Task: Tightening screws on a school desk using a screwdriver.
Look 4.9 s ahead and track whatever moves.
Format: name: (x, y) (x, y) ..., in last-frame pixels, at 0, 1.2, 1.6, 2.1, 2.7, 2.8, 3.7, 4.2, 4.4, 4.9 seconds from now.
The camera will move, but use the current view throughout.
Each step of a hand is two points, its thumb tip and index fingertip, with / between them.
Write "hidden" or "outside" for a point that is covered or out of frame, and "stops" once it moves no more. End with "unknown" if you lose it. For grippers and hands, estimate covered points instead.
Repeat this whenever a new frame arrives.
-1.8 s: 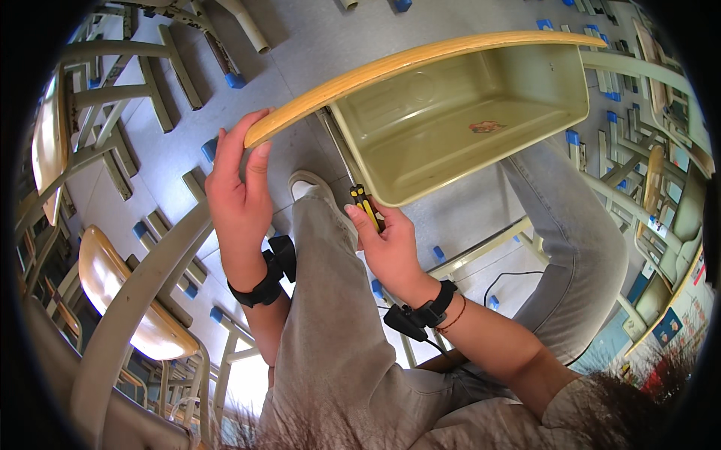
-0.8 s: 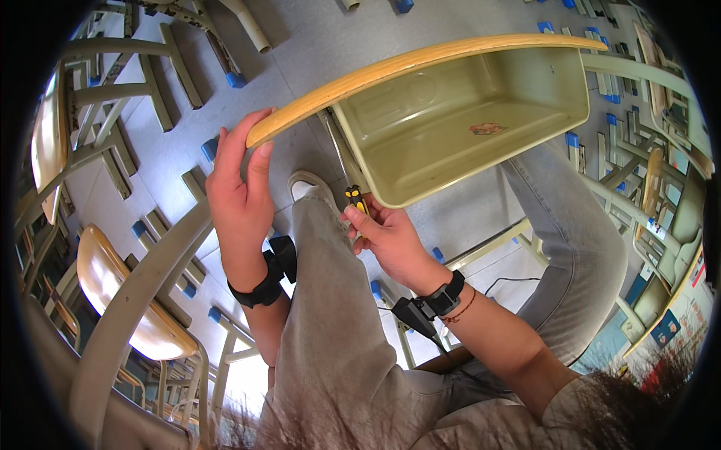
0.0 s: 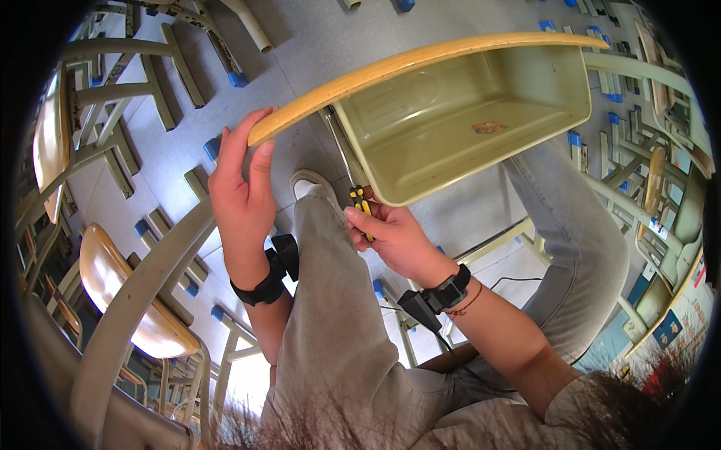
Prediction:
yellow and black screwdriver: (355, 190) (365, 214) (368, 212) (390, 209) (396, 209) (399, 209) (458, 193) (435, 222) (430, 226) (397, 220)
right hand: (354, 202)/(344, 212) (349, 218)/(360, 233) (353, 218)/(365, 233) (382, 211)/(389, 215) (388, 215)/(394, 215) (391, 215)/(398, 217) (455, 207)/(461, 199) (435, 233)/(446, 228) (433, 235)/(443, 231) (386, 231)/(408, 225)

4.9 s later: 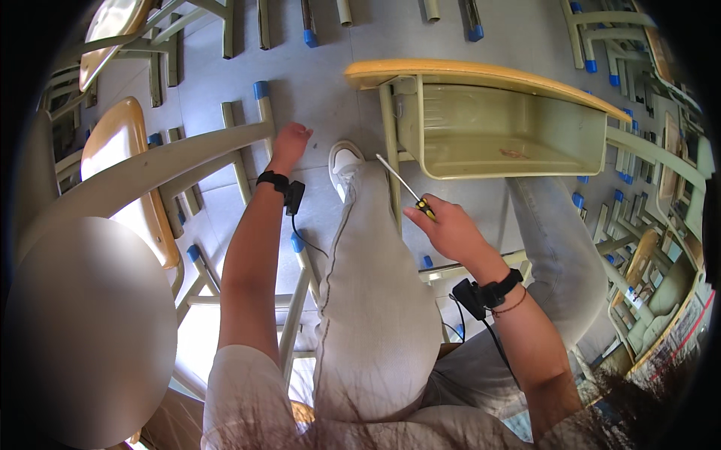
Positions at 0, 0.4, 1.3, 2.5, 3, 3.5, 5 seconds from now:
yellow and black screwdriver: (419, 201) (409, 163) (398, 141) (395, 142) (397, 142) (397, 144) (387, 145)
left hand: (317, 124)/(309, 123) (414, 42)/(410, 40) (440, 70)/(383, 71) (441, 69)/(386, 70) (441, 69)/(388, 69) (441, 69)/(387, 70) (434, 67)/(377, 70)
right hand: (408, 206)/(426, 211) (407, 163)/(400, 175) (396, 139)/(382, 159) (393, 142)/(380, 152) (394, 141)/(383, 148) (402, 142)/(386, 152) (387, 137)/(377, 164)

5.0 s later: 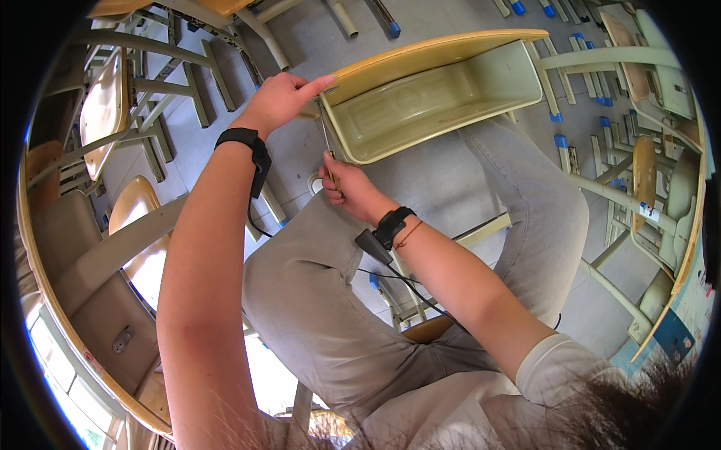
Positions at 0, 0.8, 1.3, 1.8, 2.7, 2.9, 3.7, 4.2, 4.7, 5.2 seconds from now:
right hand: (328, 148)/(327, 172) (325, 144)/(332, 152) (325, 145)/(332, 163) (330, 143)/(330, 166) (326, 146)/(339, 154) (334, 146)/(327, 169) (335, 146)/(332, 163) (344, 150)/(343, 171) (337, 154)/(340, 162) (341, 147)/(346, 171)

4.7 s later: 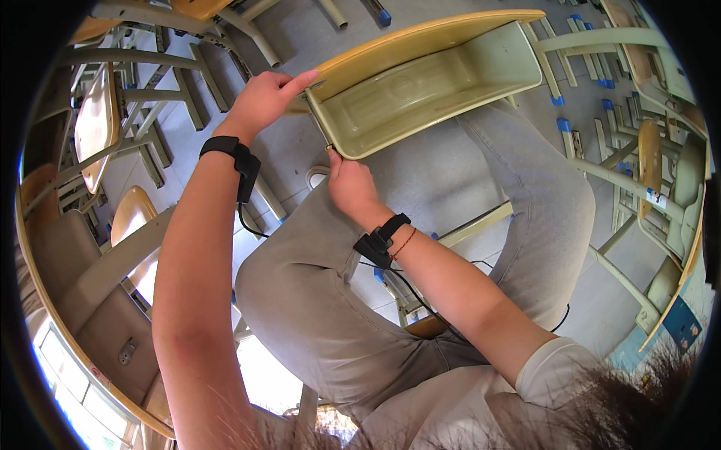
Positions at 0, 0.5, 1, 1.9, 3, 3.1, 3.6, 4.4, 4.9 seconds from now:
right hand: (328, 152)/(333, 159) (331, 144)/(337, 169) (330, 138)/(320, 161) (331, 138)/(328, 166) (331, 135)/(327, 163) (329, 137)/(325, 165) (325, 138)/(324, 166) (308, 141)/(318, 164) (309, 142)/(314, 167)

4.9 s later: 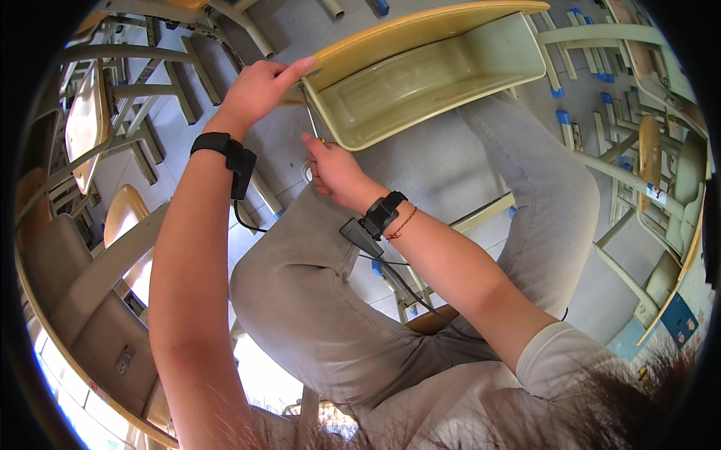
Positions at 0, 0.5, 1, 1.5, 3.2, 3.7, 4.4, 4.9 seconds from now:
right hand: (305, 133)/(311, 160) (322, 132)/(319, 153) (315, 132)/(314, 156) (332, 134)/(321, 149) (340, 136)/(331, 157) (336, 137)/(337, 158) (330, 132)/(321, 160) (326, 134)/(324, 159)

